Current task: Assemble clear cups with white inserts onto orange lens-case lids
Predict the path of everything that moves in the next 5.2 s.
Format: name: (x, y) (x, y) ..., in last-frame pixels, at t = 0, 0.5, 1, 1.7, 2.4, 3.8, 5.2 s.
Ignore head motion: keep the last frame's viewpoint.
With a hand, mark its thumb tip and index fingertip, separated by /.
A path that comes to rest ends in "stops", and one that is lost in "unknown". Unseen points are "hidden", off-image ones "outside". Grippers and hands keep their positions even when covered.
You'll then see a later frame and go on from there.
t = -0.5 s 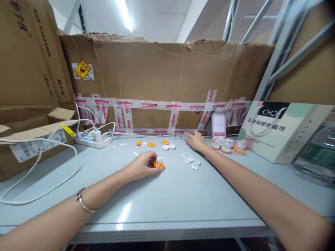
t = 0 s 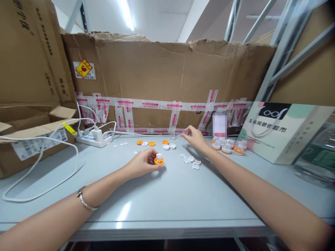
orange lid with white lens basket: (159, 161) (160, 154) (162, 156) (162, 156) (162, 158) (164, 157) (163, 154)
clear plastic cup: (184, 135) (167, 142) (164, 148) (164, 150) (164, 153) (165, 150) (163, 147)
left hand: (162, 167)/(159, 160) (164, 159)/(162, 153) (165, 161)/(167, 156) (165, 160)/(167, 154) (165, 163)/(166, 157) (164, 158)/(166, 155) (162, 156)/(163, 151)
right hand: (181, 135)/(183, 133) (170, 140)/(173, 138) (169, 144)/(170, 141) (165, 152)/(165, 149) (164, 154)/(165, 152) (163, 149)/(167, 147) (163, 164)/(162, 142)

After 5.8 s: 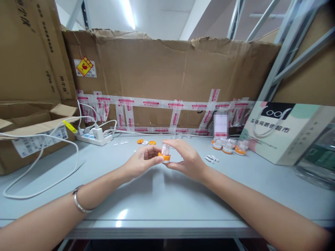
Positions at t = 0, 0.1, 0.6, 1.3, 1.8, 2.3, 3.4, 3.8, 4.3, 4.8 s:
orange lid with white lens basket: (164, 157) (165, 157) (157, 144) (173, 143) (207, 143) (214, 147) stops
clear plastic cup: (165, 149) (166, 149) (156, 138) (173, 137) (206, 139) (214, 143) stops
white gear with shaft: (126, 142) (126, 142) (126, 142) (126, 142) (126, 142) (125, 142) (173, 164) stops
flat white disc: (145, 142) (145, 142) (145, 142) (145, 142) (145, 142) (145, 142) (145, 142) (145, 142) (147, 144) (168, 149)
left hand: (165, 158)/(166, 155) (165, 157)/(167, 154) (161, 147)/(163, 145) (163, 156)/(165, 143) (139, 139)/(140, 137) (122, 145)/(127, 141) (175, 164)/(178, 160) (145, 140)/(147, 139) (146, 146)/(146, 147) (164, 152)/(166, 153)
right hand: (167, 161)/(162, 144) (166, 161)/(162, 143) (163, 152)/(167, 139) (171, 140)/(170, 140) (206, 144)/(208, 143) (213, 148)/(212, 142) (182, 145)/(180, 144) (180, 147)/(178, 148) stops

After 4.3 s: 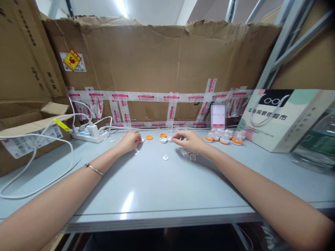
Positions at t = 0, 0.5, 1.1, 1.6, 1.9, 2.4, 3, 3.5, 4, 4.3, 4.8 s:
orange lens-case lid: (136, 136) (136, 136) (138, 136) (140, 135) (166, 154) (164, 157) (161, 158) stops
flat white disc: (142, 139) (161, 142) (148, 143) stops
left hand: (140, 141)/(141, 142) (158, 146)/(159, 146) (150, 143)/(148, 141) (140, 138)/(141, 139) (162, 154)/(165, 158) (156, 148)/(159, 150) (114, 151)/(116, 152) (114, 152)/(113, 154) (157, 154)/(158, 156) (159, 154)/(159, 156) (159, 157)/(161, 159)
right hand: (173, 139)/(172, 142) (174, 139)/(172, 141) (173, 140)/(172, 141) (173, 139)/(172, 141) (172, 140)/(171, 142) (168, 157)/(166, 152) (164, 162)/(161, 155) (163, 161)/(161, 154) (160, 161)/(159, 155) stops

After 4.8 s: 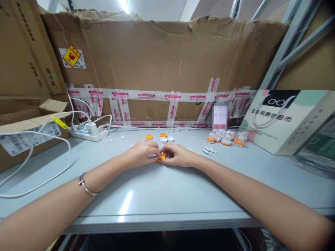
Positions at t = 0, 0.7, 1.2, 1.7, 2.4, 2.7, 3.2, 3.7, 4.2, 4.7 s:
tiny white gear: hidden hidden hidden hidden hidden hidden (130, 145) (132, 145) (154, 150) (157, 153)
left hand: (159, 157)/(160, 160) (161, 157)/(160, 158) (155, 161)/(159, 162) (153, 160)/(159, 160) (153, 160)/(160, 160) (148, 154)/(154, 156) (126, 145)/(129, 146) (129, 145)/(129, 146) (153, 153)/(153, 155) (155, 156)/(156, 160)
right hand: (160, 163)/(160, 157) (160, 163)/(161, 157) (161, 162)/(159, 153) (161, 158)/(160, 153) (160, 159)/(158, 159) (160, 159)/(159, 160) (161, 159)/(159, 155) (159, 161)/(156, 151) stops

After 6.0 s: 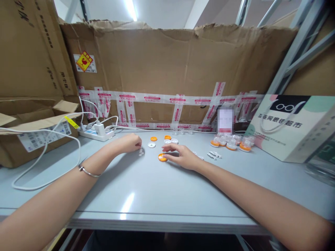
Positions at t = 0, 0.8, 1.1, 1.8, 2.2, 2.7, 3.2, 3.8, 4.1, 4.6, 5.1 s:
tiny white gear: (141, 149) (141, 149) (140, 147) (165, 146) (165, 155) stops
left hand: (138, 147)/(139, 150) (139, 150)/(140, 151) (136, 148)/(138, 150) (165, 150)/(164, 147) (166, 161)/(164, 157) (166, 161)/(164, 157) (166, 162)/(164, 157) (157, 145)/(157, 141) (157, 143)/(160, 142) (159, 145)/(160, 148) (159, 141)/(161, 141)
right hand: (164, 157)/(162, 150) (165, 156)/(162, 150) (167, 153)/(163, 148) (169, 148)/(166, 149) (168, 156)/(166, 158) (167, 157)/(165, 159) (170, 160)/(166, 161) (181, 137)/(178, 137) (181, 137)/(177, 138) (179, 144)/(175, 142) (173, 142)/(173, 145)

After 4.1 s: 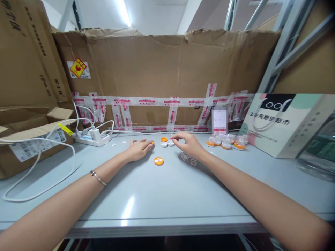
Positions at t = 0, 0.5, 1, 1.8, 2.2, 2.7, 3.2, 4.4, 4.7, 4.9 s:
round white cap: (171, 143) (170, 143) (165, 144) (155, 152) (155, 155) (156, 156) stops
left hand: (151, 146)/(154, 145) (152, 148)/(154, 150) (152, 144)/(155, 143) (155, 154)/(153, 153) (154, 157)/(152, 156) (154, 158)/(153, 159) (152, 157)/(155, 161) (146, 160)/(153, 165) (151, 161)/(155, 163) (154, 162)/(155, 162)
right hand: (173, 140)/(169, 140) (173, 146)/(169, 144) (166, 144)/(167, 147) (161, 163)/(161, 150) (158, 165)/(159, 152) stops

